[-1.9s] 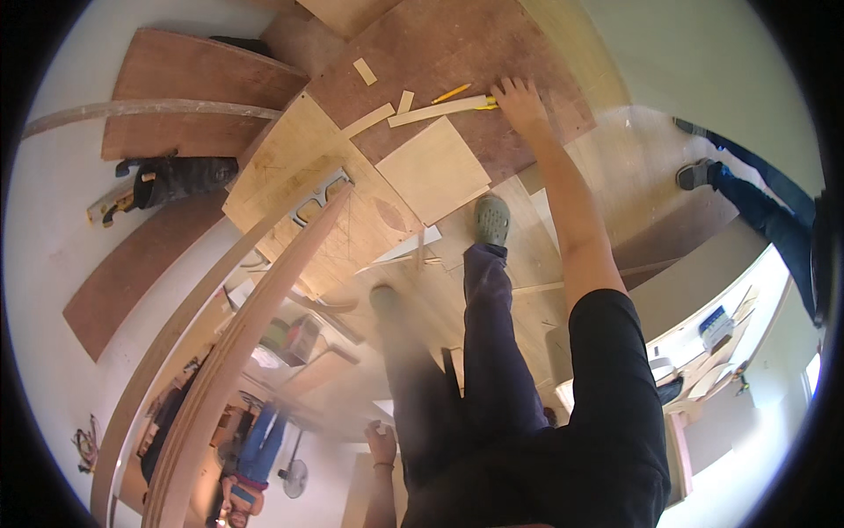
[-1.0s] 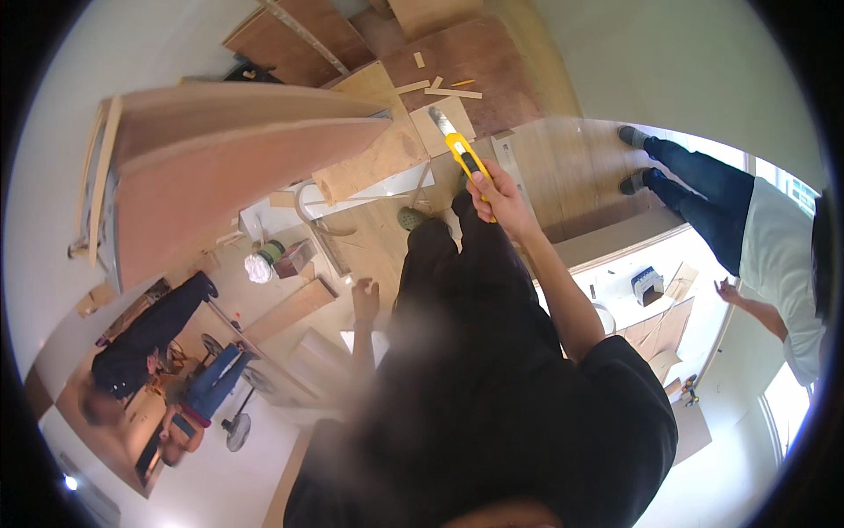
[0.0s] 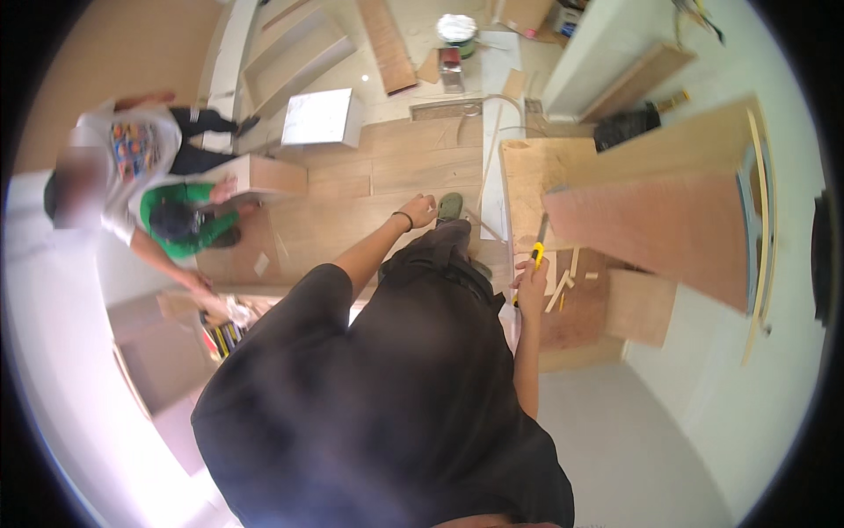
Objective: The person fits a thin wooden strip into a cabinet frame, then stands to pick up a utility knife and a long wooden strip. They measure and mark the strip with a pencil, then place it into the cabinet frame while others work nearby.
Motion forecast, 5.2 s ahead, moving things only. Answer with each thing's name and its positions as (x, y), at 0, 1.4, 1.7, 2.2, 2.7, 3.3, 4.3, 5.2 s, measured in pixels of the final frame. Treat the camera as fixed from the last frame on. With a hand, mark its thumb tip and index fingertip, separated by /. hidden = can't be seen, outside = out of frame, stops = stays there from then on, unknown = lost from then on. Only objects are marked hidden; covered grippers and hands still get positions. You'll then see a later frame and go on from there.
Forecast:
yellow utility knife: (537, 255) (427, 205) (369, 241) (368, 237) (370, 216) (381, 190) (320, 217) (264, 251)
short thin wooden strip: hidden (322, 383) (322, 383) (322, 379) (280, 374) (233, 280) (186, 59) hidden
left hand: (434, 212)/(431, 208) (406, 317)/(412, 318) (374, 332)/(384, 333) (361, 350)/(369, 347) (329, 330)/(332, 325) (243, 247)/(248, 238) (299, 248)/(304, 248) (266, 251)/(278, 246)
right hand: (534, 258)/(530, 258) (423, 206)/(431, 208) (369, 243)/(376, 241) (366, 240)/(372, 240) (374, 222)/(355, 212) (380, 199)/(369, 182) (326, 218)/(327, 209) (277, 248)/(279, 246)

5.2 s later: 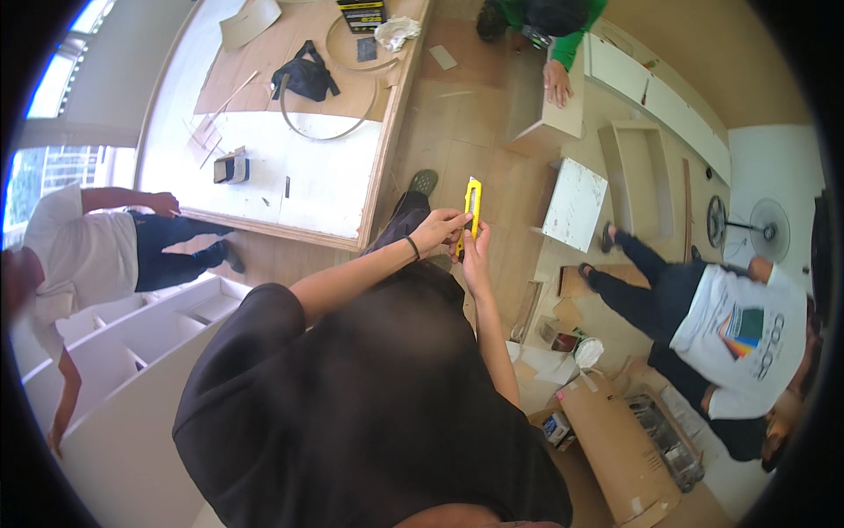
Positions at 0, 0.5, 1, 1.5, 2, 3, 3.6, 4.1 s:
yellow utility knife: (471, 215) (418, 137) (334, 185) (337, 172) stops
pair of long thin wooden strips: (330, 137) (330, 137) (330, 137) (348, 128) (341, 102) (302, 25) (281, 18) (298, 24)
left hand: (469, 214)/(468, 229) (425, 140)/(424, 153) (344, 183)/(336, 194) (378, 110)/(371, 105) (380, 80)/(370, 67) (278, 3)/(273, 6) outside outside
right hand: (468, 228)/(469, 220) (437, 165)/(457, 140) (509, 261)/(526, 249) (490, 223)/(505, 210) (469, 244)/(483, 234) (469, 215)/(482, 211) (467, 205)/(472, 202) (433, 124)/(442, 112)

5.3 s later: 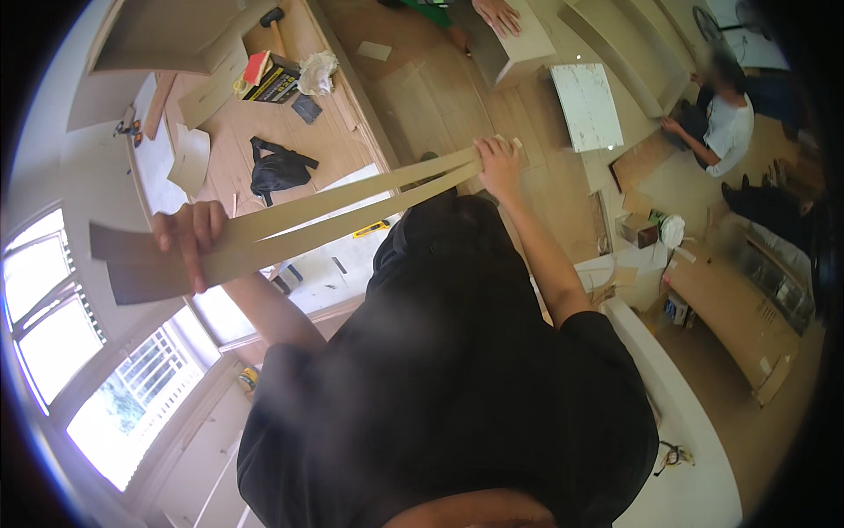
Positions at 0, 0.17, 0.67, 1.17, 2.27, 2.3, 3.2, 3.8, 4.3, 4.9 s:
pair of long thin wooden strips: (330, 215) (343, 213) (354, 211) (349, 103) (310, 90) (310, 91) (337, 84) (353, 93) (368, 103) (369, 101)
left hand: (179, 285)/(164, 245) (178, 300)/(162, 272) (165, 296)/(149, 279) (155, 145)/(145, 110) (183, 31)/(188, 23) (184, 29)/(188, 21) (208, 6)/outside outside (283, 21)/(322, 5) (272, 2)/(305, 8)
right hand: (482, 159)/(479, 140) (502, 157)/(505, 137) (520, 178)/(510, 156) (524, 111)/(526, 97) (491, 150)/(491, 150) (490, 153)/(490, 153) (490, 160)/(501, 146) (538, 161)/(539, 156) (534, 185)/(524, 181) (520, 180)/(520, 185)

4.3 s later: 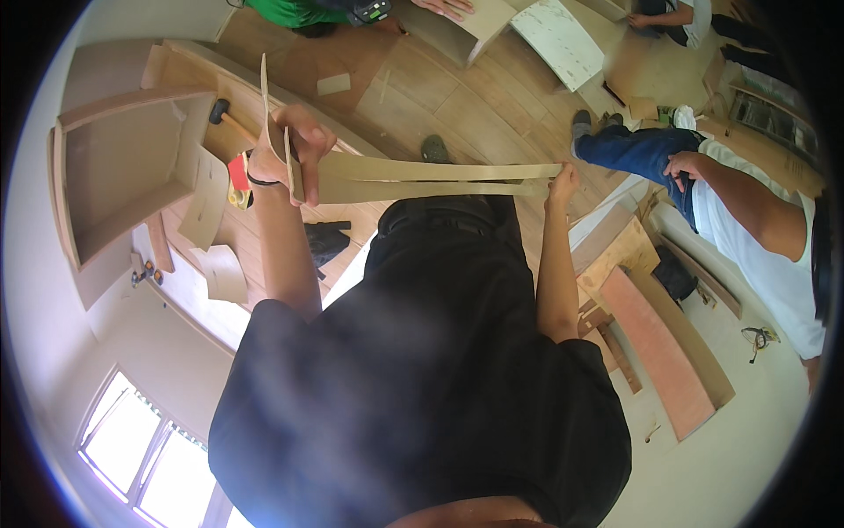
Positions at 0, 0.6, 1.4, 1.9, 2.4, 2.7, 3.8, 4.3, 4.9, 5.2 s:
pair of long thin wooden strips: (396, 180) (397, 179) (387, 172) (377, 178) (397, 165) (401, 168) (406, 171) (413, 173) (416, 166) (414, 159)
left hand: (280, 180)/(313, 138) (251, 168)/(299, 156) (237, 179)/(277, 185) (248, 178)/(283, 185) (277, 162)/(313, 173) (294, 160)/(329, 169) (325, 195)/(356, 201) (328, 233)/(362, 226) (332, 238)/(371, 230) (338, 245)/(363, 227)
right hand: (566, 163)/(555, 162) (552, 163)/(552, 167) (532, 164)/(535, 169) (543, 167)/(536, 169) (541, 155)/(523, 146) (535, 150)/(532, 141) (528, 161)/(530, 164) (523, 174)/(528, 174) (526, 169)/(531, 173) (534, 165)/(538, 171)

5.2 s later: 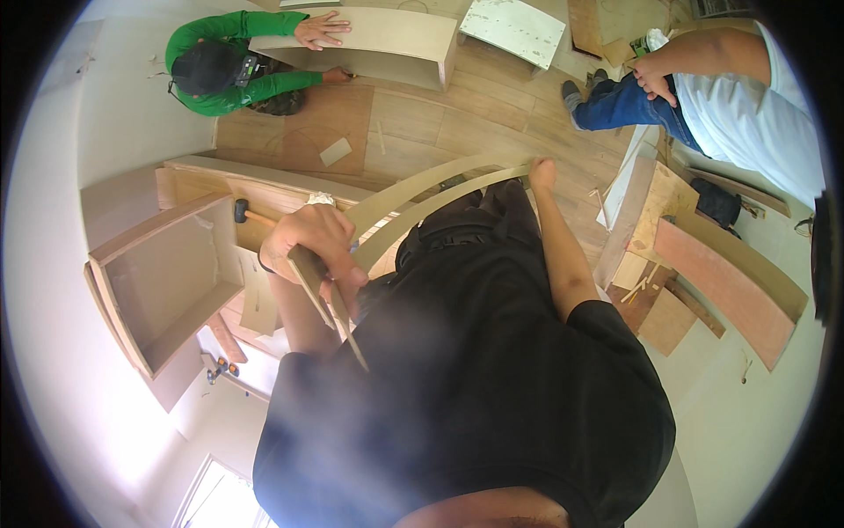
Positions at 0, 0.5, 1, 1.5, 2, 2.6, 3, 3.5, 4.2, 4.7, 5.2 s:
pair of long thin wooden strips: (413, 201) (415, 201) (427, 206) (414, 219) (390, 224) (377, 222) (398, 213) (419, 191) (574, 199) (565, 219) (539, 197)
left hand: (335, 299)/(353, 280) (338, 296)/(361, 279) (350, 286)/(374, 266) (292, 298)/(326, 297) (257, 340)/(279, 348) (233, 338)/(243, 348) (258, 305)/(267, 316) (320, 256)/(356, 256) (519, 211)/(543, 167) (564, 181)/(579, 161) (514, 167)/(526, 148)
right hand: (536, 158)/(541, 161) (544, 162)/(545, 163) (517, 157)/(520, 158) (517, 170)/(525, 169) (519, 164)/(521, 170) (509, 156)/(503, 151) (514, 156)/(508, 152) (541, 173)/(528, 171) (578, 220)/(574, 214) (483, 330)/(482, 326) (472, 269)/(461, 270)

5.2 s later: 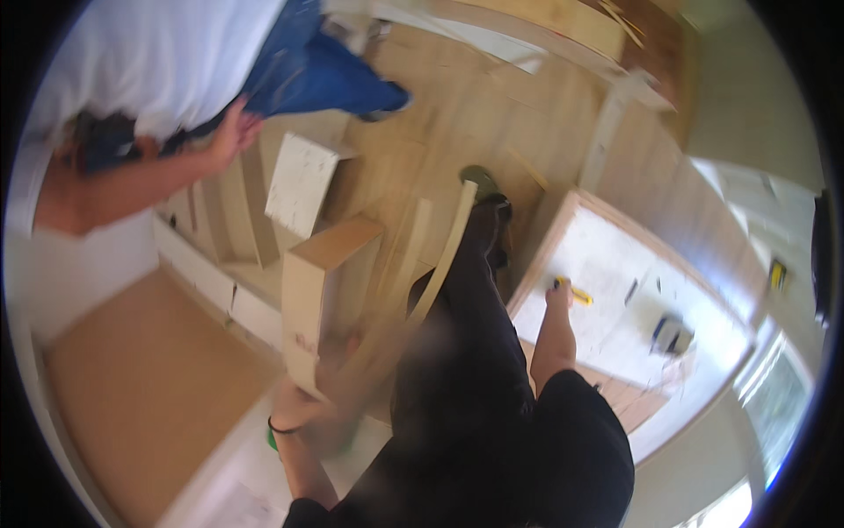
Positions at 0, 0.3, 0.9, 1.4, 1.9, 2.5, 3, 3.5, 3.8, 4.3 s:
yellow utility knife: (574, 292) (604, 290) (352, 213) (252, 217) (273, 201) stops
pair of long thin wooden strips: (409, 317) (340, 387) (334, 429) (366, 386) (358, 325) (349, 340) (316, 440) (314, 511) outside (411, 437)
left hand: (336, 404)/(325, 372) (335, 439)/(327, 412) (359, 473)/(348, 457) (379, 434)/(383, 425) (341, 391)/(355, 385) (350, 413)/(363, 402) (340, 461)/(339, 453) (311, 523)/(297, 503) outside/(326, 525) outside/(352, 524)
right hand: (567, 278)/(566, 288) (595, 286)/(599, 289) (363, 210)/(373, 195) (258, 215)/(270, 210) (286, 197)/(282, 189) (306, 187)/(296, 176) (363, 240)/(355, 228) (339, 321)/(348, 314) (319, 312)/(332, 308) (386, 302)/(383, 292)

